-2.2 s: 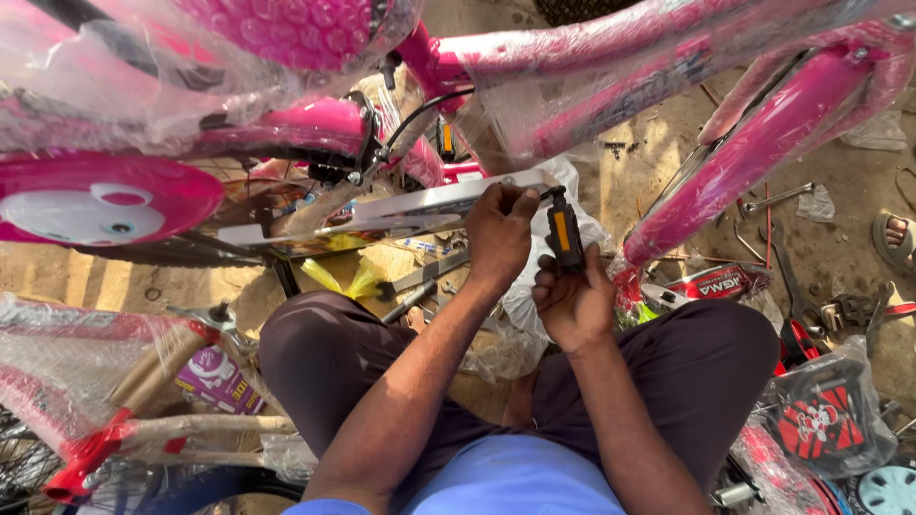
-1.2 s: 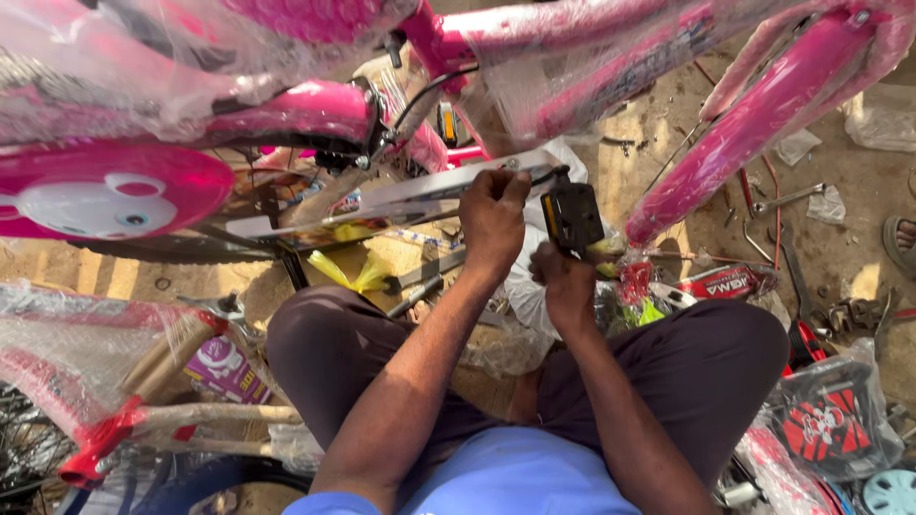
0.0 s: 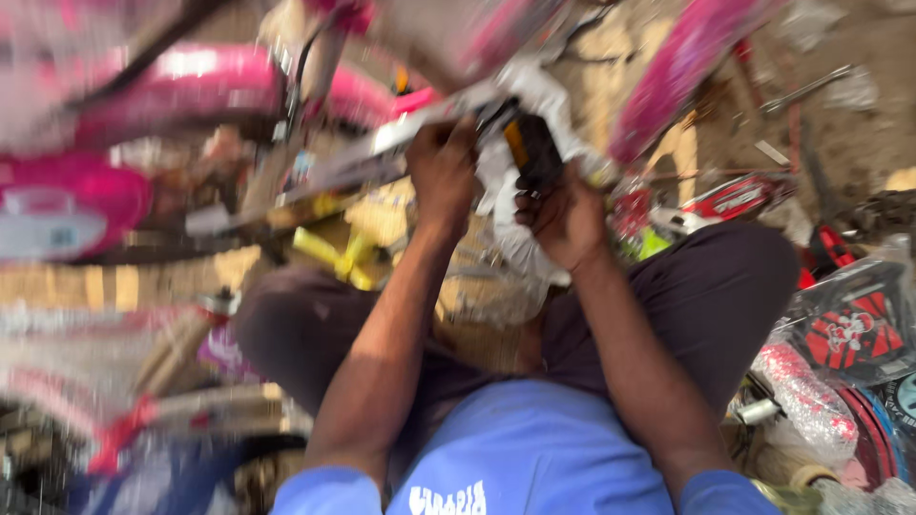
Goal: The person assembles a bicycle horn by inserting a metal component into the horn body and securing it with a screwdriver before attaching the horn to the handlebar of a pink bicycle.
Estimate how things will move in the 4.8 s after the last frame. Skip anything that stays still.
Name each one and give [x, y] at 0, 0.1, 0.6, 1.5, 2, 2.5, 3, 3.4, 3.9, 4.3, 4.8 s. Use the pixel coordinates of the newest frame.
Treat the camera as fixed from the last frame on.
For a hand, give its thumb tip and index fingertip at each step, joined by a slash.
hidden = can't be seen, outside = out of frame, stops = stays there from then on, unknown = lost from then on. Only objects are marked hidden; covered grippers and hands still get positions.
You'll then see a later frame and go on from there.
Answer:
black bicycle pedal with orange reflector: [532, 150] [518, 155] [497, 153] [552, 158] [502, 159] [480, 166] [451, 197] [435, 214] [550, 154] [555, 175] [519, 188]
long steel wrench: hidden hidden hidden hidden hidden [524, 104] [435, 75] [479, 147] [641, 68] [573, 137] [536, 158]
left hand: [465, 121]/[470, 135] [455, 120]/[461, 131] [389, 109]/[405, 117] [549, 141]/[555, 156] [511, 146]/[503, 135] [494, 152]/[486, 142] [486, 150]/[484, 146] [457, 204]/[460, 209] [553, 155]/[550, 139] [570, 160]/[566, 147] [529, 177]/[519, 167]
right hand: [569, 167]/[538, 170] [543, 192]/[521, 197] [479, 275]/[476, 268] [491, 228]/[489, 213] [605, 263]/[597, 238] [605, 86]/[545, 69] [456, 118]/[446, 97] [517, 148]/[514, 143] [698, 90]/[682, 81] [605, 155]/[605, 151] [561, 171]/[564, 158]

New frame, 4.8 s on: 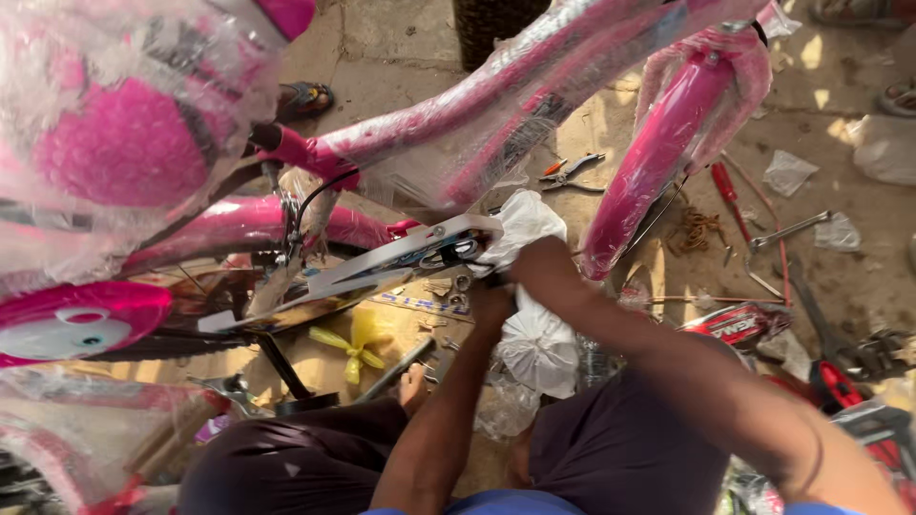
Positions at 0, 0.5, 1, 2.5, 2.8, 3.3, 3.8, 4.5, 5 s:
black bicycle pedal with orange reflector: [494, 289] [451, 296] [408, 304] [410, 299] [410, 306] [408, 307] [400, 313] [409, 316] [405, 328]
long steel wrench: [501, 267] [480, 271] [461, 274] [402, 252] [391, 257] [431, 275] [466, 281] [472, 297] [463, 317]
left hand: [504, 279]/[498, 270] [404, 305]/[404, 296] [415, 301]/[406, 291] [414, 293]/[409, 285] [412, 293]/[410, 290] [414, 299]/[406, 296] [409, 308]/[393, 308] [416, 309]/[400, 307] [417, 322]/[404, 321]
right hand: [521, 280]/[525, 269] [415, 309]/[417, 302] [474, 284]/[478, 279] [402, 262]/[410, 261] [397, 286]/[397, 273] [433, 272]/[450, 276] [500, 288]/[495, 278] [499, 306]/[503, 299] [492, 323]/[491, 320]

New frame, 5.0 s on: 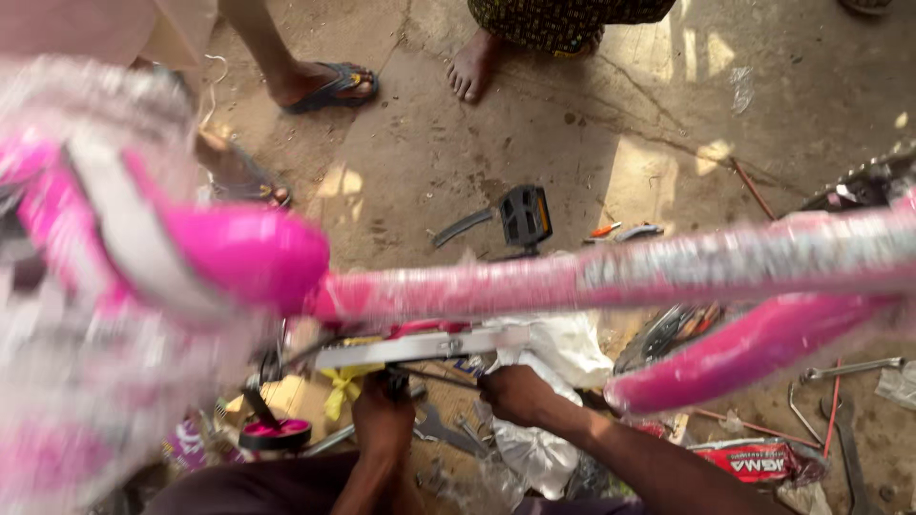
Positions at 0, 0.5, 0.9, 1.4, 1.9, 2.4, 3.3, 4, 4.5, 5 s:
black bicycle pedal with orange reflector: [389, 386] [396, 378] [401, 384] [387, 372] [387, 376] [408, 371] [382, 359] [397, 420] [376, 413] [376, 413]
long steel wrench: [458, 381] [458, 373] [462, 378] [448, 355] [442, 365] [457, 367] hidden hidden hidden hidden
red and neon-yellow bulb horn in plastic wrap: [647, 433] [647, 433] [647, 433] [647, 433] [647, 433] [647, 433] hidden [644, 464] [723, 496] [539, 380]
left hand: [403, 383]/[390, 376] [410, 376]/[393, 367] [411, 384]/[401, 374] [397, 357]/[387, 359] [400, 369]/[388, 369] [412, 359]/[404, 370] [384, 333]/[385, 329] [400, 403]/[382, 385] outside/[560, 479] [553, 491]/[528, 439]
right hand: [489, 398]/[488, 391] [487, 390]/[491, 384] [479, 392]/[484, 385] [470, 373]/[469, 366] [469, 378]/[463, 374] [473, 379]/[471, 375] outside [620, 509]/[669, 504] outside [548, 509]/[595, 443]

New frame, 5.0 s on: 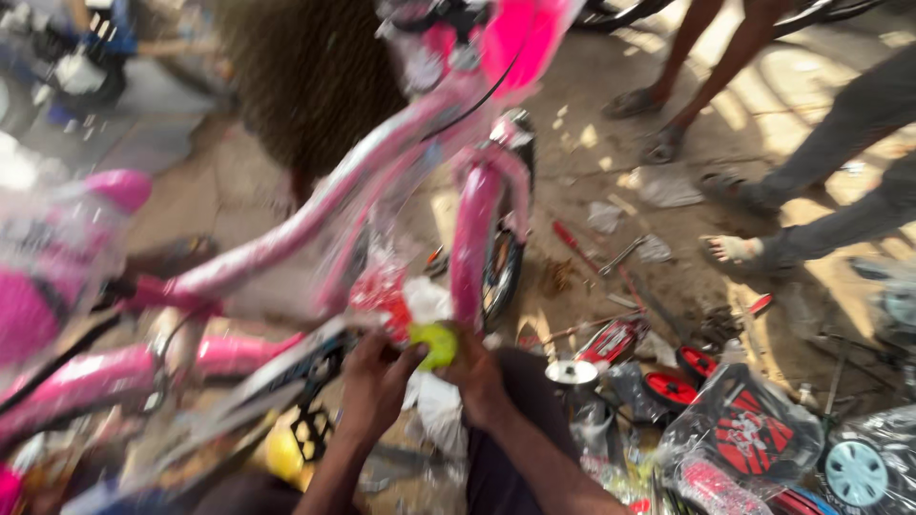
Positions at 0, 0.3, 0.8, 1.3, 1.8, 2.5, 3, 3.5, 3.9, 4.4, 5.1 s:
red and neon-yellow bulb horn in plastic wrap: [408, 320] [464, 280] [533, 282] [535, 286] [529, 287] [527, 287] [536, 207] [605, 205] [583, 209] [593, 211] [666, 233]
left hand: [427, 353]/[406, 343] [391, 355]/[374, 330] [384, 387]/[369, 359] [382, 389]/[367, 362] [377, 386]/[359, 363] [388, 389]/[374, 361] [399, 392]/[382, 366] [396, 414]/[384, 386] [408, 426]/[389, 402] [405, 422]/[387, 391] [408, 411]/[394, 375]
right hand: [438, 371]/[445, 323] [465, 334]/[471, 293] [541, 320]/[527, 299] [548, 323]/[525, 305] [545, 324]/[522, 304] [535, 330]/[522, 304] [576, 264]/[524, 233] [657, 265]/[578, 238] [644, 271]/[565, 252] [617, 278]/[566, 247] [704, 312]/[622, 257]

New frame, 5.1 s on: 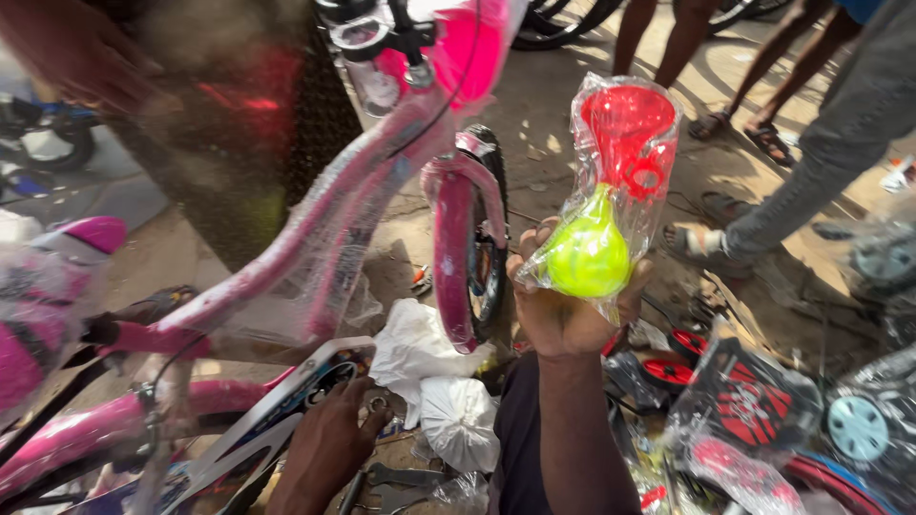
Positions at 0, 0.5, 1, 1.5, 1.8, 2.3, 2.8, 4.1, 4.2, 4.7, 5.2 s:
red and neon-yellow bulb horn in plastic wrap: [608, 193] [651, 196] [663, 195] [741, 268] [672, 254] [658, 227] [655, 223] [636, 217] stops
left hand: [386, 412]/[369, 379] [390, 406]/[371, 376] [380, 408]/[363, 377] [381, 412]/[360, 375] [384, 405]/[363, 359] [388, 425]/[367, 390] [389, 435]/[372, 392] [392, 438]/[373, 392] stops
right hand: [656, 267]/[570, 224] [679, 273]/[620, 222] [647, 259]/[624, 216] [641, 288]/[684, 245] [597, 259]/[636, 250] [626, 242]/[632, 218] [633, 240]/[630, 212] [615, 241]/[611, 211] stops

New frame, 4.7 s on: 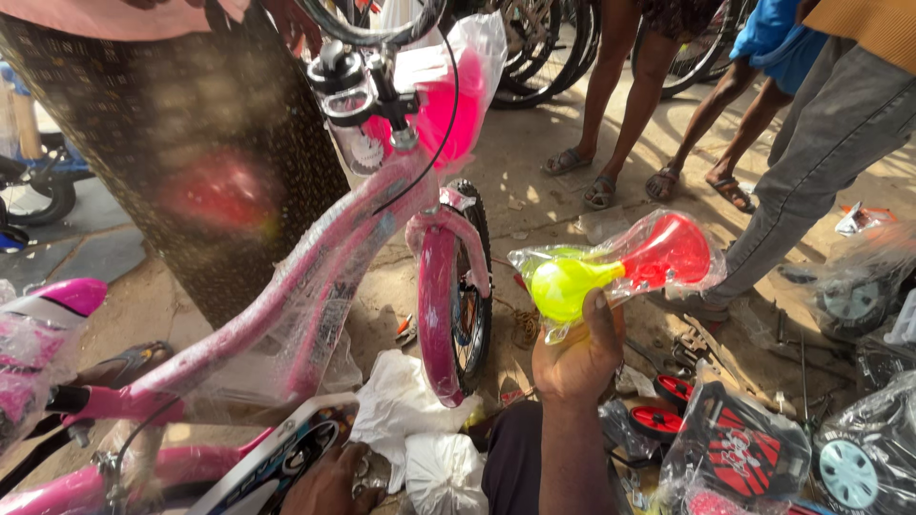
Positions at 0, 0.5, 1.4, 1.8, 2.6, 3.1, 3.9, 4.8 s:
left hand: [380, 492]/[366, 438] [383, 490]/[364, 438] [385, 489]/[367, 436] [388, 489]/[376, 438] [392, 490]/[377, 441] [396, 489]/[380, 443] [398, 480]/[387, 436] [403, 484]/[388, 438]
right hand: [600, 295]/[602, 258] [603, 294]/[604, 260] [602, 295]/[607, 260] [588, 289]/[602, 258] [598, 310]/[588, 260] [623, 292]/[609, 266] [638, 291]/[610, 269] [557, 273]/[549, 264]

